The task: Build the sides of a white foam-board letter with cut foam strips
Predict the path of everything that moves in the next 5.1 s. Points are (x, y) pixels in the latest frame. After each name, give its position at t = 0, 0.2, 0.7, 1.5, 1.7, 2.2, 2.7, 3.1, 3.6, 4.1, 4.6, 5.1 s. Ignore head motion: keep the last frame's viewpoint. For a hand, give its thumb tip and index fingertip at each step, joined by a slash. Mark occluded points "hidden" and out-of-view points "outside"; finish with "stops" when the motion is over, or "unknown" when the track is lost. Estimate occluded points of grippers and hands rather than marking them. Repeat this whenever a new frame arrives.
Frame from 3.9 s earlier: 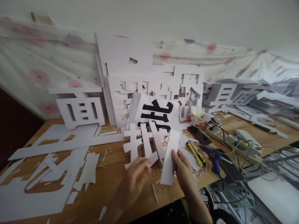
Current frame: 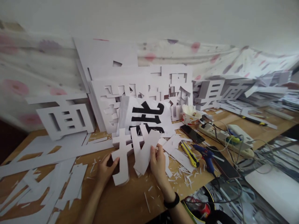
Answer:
left hand: (118, 157)/(116, 153) (118, 157)/(116, 155) (117, 158)/(115, 156) (118, 159)/(114, 155) (117, 160)/(114, 155) (117, 159)/(114, 155) (117, 159)/(114, 153) (110, 161)/(108, 151) (132, 134)/(128, 128) (130, 132)/(127, 126) (127, 125)/(122, 118) (126, 123)/(122, 117)

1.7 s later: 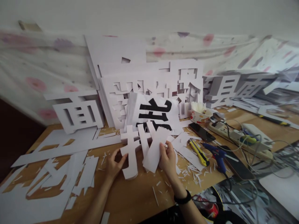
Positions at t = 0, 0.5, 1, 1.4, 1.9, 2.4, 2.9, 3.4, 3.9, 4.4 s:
left hand: (126, 154)/(123, 150) (126, 153)/(123, 150) (126, 153)/(123, 148) (120, 155)/(117, 146) (140, 130)/(135, 124) (138, 128)/(135, 123) (135, 121)/(130, 115) (134, 120)/(130, 114) (137, 125)/(133, 118) (134, 123)/(132, 121)

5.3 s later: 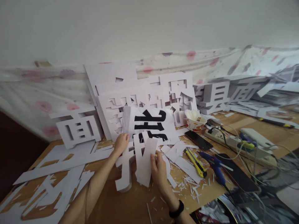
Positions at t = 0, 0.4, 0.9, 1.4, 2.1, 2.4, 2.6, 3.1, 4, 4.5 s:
long white foam strip: (147, 162) (147, 161) (147, 162) (147, 162) (148, 162) (147, 161) (147, 161) (146, 162) (147, 163) (165, 207)
left hand: (128, 136)/(129, 137) (125, 135)/(128, 137) (126, 132)/(127, 136) (130, 130)/(128, 137) (115, 180)/(114, 167) (124, 194)/(117, 180) (125, 189)/(121, 182) (123, 190)/(112, 180) (128, 210)/(131, 204) (162, 221)/(156, 200)
right hand: (152, 154)/(151, 153) (152, 155)/(151, 154) (151, 155)/(151, 154) (150, 155)/(150, 156) (151, 155)/(151, 154) (150, 155)/(151, 153) (150, 155)/(151, 154) (149, 155)/(149, 155) (153, 157)/(153, 150) (170, 192)/(170, 176)

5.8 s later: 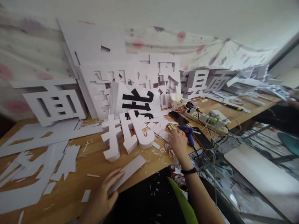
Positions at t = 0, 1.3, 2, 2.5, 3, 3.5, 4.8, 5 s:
long white foam strip: (126, 174) (124, 165) (125, 165) (123, 165) (123, 166) (124, 168) (70, 177) (70, 177)
yellow utility knife: (172, 129) (175, 164) (145, 169) (144, 169) (143, 169) (142, 172) (172, 147) (169, 150)
left hand: (113, 188)/(124, 172) (119, 172)/(120, 167) (126, 165)/(128, 156) (125, 165)/(129, 158) (126, 165)/(129, 158) (127, 165)/(129, 160) (144, 166)/(138, 160) (143, 167)/(140, 160)
right hand: (171, 135)/(171, 133) (178, 173)/(169, 164) (151, 184)/(145, 166) (155, 186)/(143, 166) (156, 189)/(143, 167) (157, 193)/(141, 169) (173, 159)/(169, 153) (169, 159)/(165, 156)

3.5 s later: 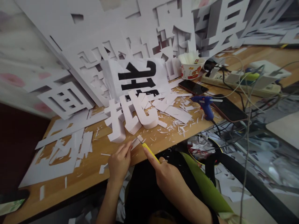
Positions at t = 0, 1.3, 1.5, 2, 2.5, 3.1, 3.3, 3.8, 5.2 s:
long white foam strip: (131, 147) (92, 153) stops
yellow utility knife: (149, 151) (164, 129) (164, 132) (159, 147) (151, 162) (157, 159) (156, 159) (142, 170) (156, 137)
small white foam piece: hidden (147, 143) (147, 142) (133, 144) (128, 156) (143, 160) (143, 159) (127, 155) (149, 156)
left hand: (130, 145)/(132, 141) (149, 145)/(143, 140) (149, 146)/(144, 140) (127, 142)/(130, 134) (123, 151)/(125, 142) (136, 162)/(141, 173) (137, 163)/(144, 179) (119, 154)/(130, 167) (144, 153)/(151, 144)
right hand: (164, 170)/(146, 148) (162, 141)/(162, 133) (160, 140)/(160, 136) (154, 149)/(153, 147) (148, 165)/(148, 155) (140, 167)/(149, 152) (142, 166)/(148, 158) (135, 182)/(145, 174) (150, 142)/(153, 141)

